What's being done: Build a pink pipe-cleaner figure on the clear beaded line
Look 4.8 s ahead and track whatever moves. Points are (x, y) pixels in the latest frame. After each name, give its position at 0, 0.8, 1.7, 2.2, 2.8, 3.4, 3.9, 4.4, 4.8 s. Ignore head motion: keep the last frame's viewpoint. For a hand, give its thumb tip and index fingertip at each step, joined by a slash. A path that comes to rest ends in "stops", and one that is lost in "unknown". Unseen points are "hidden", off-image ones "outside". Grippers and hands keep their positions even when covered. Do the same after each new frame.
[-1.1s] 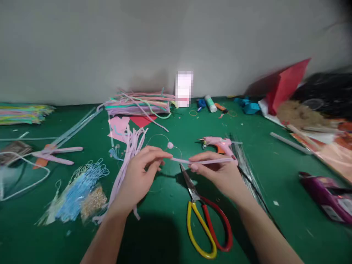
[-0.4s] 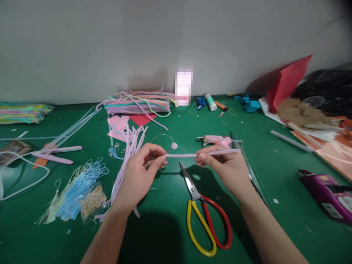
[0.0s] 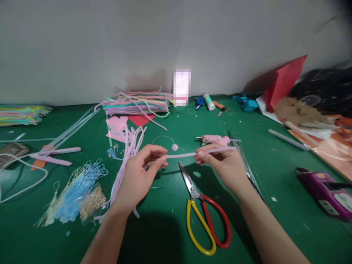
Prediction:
clear line with pink beads: (168, 161) (174, 188) (173, 178) (164, 160) (167, 163) (167, 162) (169, 164) (171, 164) (175, 166)
pink pipe cleaner: (201, 153) (221, 161) (221, 154) (196, 148) (198, 152) (197, 150) (194, 153) (201, 151) (211, 150)
left hand: (165, 158)/(167, 152) (165, 189)/(190, 184) (156, 178)/(177, 173) (168, 159)/(167, 152) (172, 162)/(171, 157) (172, 161)/(171, 156) (173, 164)/(173, 159) (177, 163)/(176, 158) (182, 163)/(179, 163)
right hand: (197, 153)/(197, 155) (209, 165)/(210, 162) (208, 158)/(207, 141) (186, 166)/(183, 161) (197, 153)/(188, 162) (209, 158)/(205, 160) (196, 160)/(194, 158) (192, 160)/(191, 162) (191, 162)/(191, 166)

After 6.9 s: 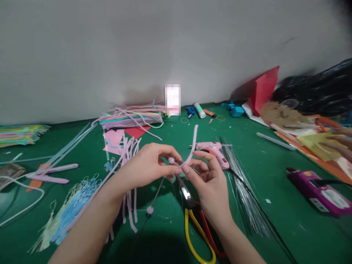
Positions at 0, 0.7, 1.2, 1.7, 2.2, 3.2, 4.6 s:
clear line with pink beads: (162, 183) (155, 182) (147, 177) (145, 177) (146, 176) (140, 176) (142, 136)
pink pipe cleaner: (191, 153) (187, 141) (170, 135) (158, 137) (156, 145) (153, 160) (135, 122)
scissors with red and yellow handles: (196, 215) (196, 215) (196, 215) (196, 215) (196, 215) (196, 215) (243, 200)
left hand: (183, 167)/(182, 164) (178, 157)/(177, 159) (166, 152)/(166, 155) (164, 149)/(164, 153) (165, 149)/(164, 152) (159, 147)/(159, 149) (128, 121)/(123, 118)
right hand: (186, 166)/(194, 155) (182, 162)/(180, 158) (172, 156)/(165, 153) (169, 154)/(164, 150) (167, 153)/(166, 151) (165, 165)/(164, 159) (246, 181)/(225, 184)

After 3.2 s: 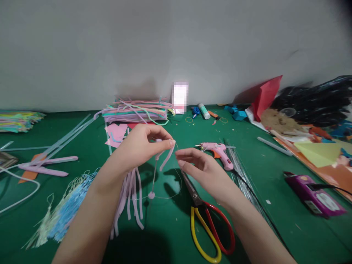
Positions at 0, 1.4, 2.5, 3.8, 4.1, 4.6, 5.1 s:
clear line with pink beads: (155, 172) (161, 130) (152, 175) (156, 171) (157, 170) (162, 171) (162, 170)
pink pipe cleaner: (168, 156) (153, 115) (160, 191) (164, 186) (166, 185) (168, 183) (168, 182)
scissors with red and yellow handles: (202, 213) (259, 199) (208, 226) (196, 222) (195, 220) (191, 216) (190, 213)
left hand: (175, 143)/(173, 145) (149, 113)/(142, 110) (144, 202)/(147, 195) (152, 189)/(146, 187) (150, 188)/(146, 187) (143, 184)/(146, 186) (143, 185)/(146, 184)
right hand: (179, 162)/(175, 156) (262, 181)/(236, 183) outside/(199, 214) (188, 239)/(188, 208) (186, 233)/(188, 209) (184, 221)/(187, 202) (183, 212)/(189, 205)

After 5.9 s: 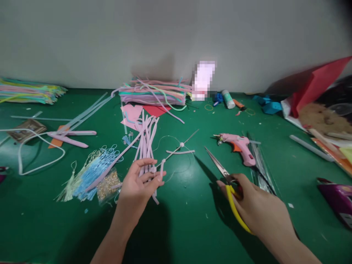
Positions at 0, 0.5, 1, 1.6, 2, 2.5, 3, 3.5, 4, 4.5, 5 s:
clear line with pink beads: (172, 154) (173, 152) (187, 158) (226, 165) (233, 169) (229, 174) (225, 176) (212, 172) (188, 176) (191, 184) (187, 186)
scissors with red and yellow handles: (233, 185) (235, 184) (268, 200) stops
left hand: (165, 172)/(155, 164) (152, 181)/(141, 162) (166, 184)/(156, 163) (182, 173)/(179, 169) (193, 182)/(189, 188) (181, 180)/(179, 191) (180, 176)/(178, 188) (169, 160)/(174, 159) (194, 169)/(193, 164) (194, 176)/(202, 180) (187, 168)/(182, 166)
right hand: (221, 183)/(232, 182) (216, 179)/(212, 175) (179, 177)/(174, 162) (208, 161)/(206, 170) (209, 164)/(208, 171) (197, 179)/(200, 169) (199, 175)/(203, 175) (203, 160)/(204, 159) (204, 155)/(202, 148) (203, 157)/(197, 163) (212, 147)/(197, 157)

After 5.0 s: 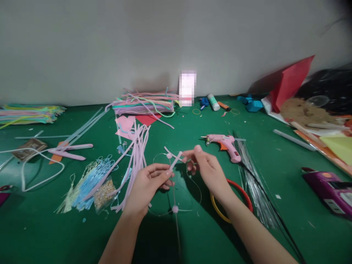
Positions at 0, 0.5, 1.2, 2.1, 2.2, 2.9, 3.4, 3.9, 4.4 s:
clear line with pink beads: (174, 187) (171, 189) (171, 189) (174, 190) (174, 190) (174, 189) (176, 189) (177, 190) (179, 192)
pink pipe cleaner: (173, 155) (173, 156) (197, 171) (190, 185) (187, 189) (167, 195) (152, 199) (156, 196) (160, 193)
left hand: (173, 170)/(170, 169) (170, 171)/(170, 173) (170, 171)/(169, 172) (171, 174)/(169, 173) (172, 174)/(169, 174) (170, 171)/(168, 174) (175, 177)/(171, 175) (173, 173)/(173, 176) (169, 168)/(174, 176)
right hand: (192, 149)/(182, 159) (184, 158)/(183, 161) (185, 169)/(183, 168) (179, 175)/(175, 175) (178, 174)/(175, 175) (175, 174)/(171, 176) (175, 174)/(172, 176) (177, 173)/(174, 173) (176, 180)/(171, 179)

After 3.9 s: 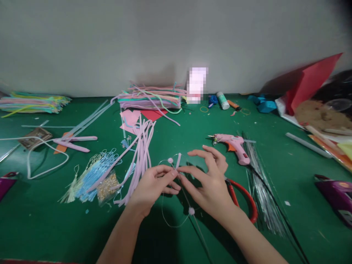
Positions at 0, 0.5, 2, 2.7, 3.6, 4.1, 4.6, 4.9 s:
clear line with pink beads: (183, 189) (185, 192) (181, 194) (184, 194) (187, 195) (189, 195) stops
pink pipe cleaner: (162, 194) (166, 191) (198, 171) (203, 170) (204, 168) (205, 168) (205, 164) (203, 163)
left hand: (179, 171)/(178, 174) (175, 166)/(180, 174) (182, 174)/(176, 177) (183, 180)/(179, 176) (185, 181)/(184, 180) (186, 180)/(183, 179) (188, 179)/(183, 182) (187, 180)/(185, 182)
right hand: (184, 172)/(180, 171) (181, 178)/(176, 178) (190, 172)/(189, 174) (193, 169)/(190, 167) (194, 168)/(191, 169) (195, 167)/(191, 168) (190, 171)/(191, 168) (188, 176)/(188, 158)

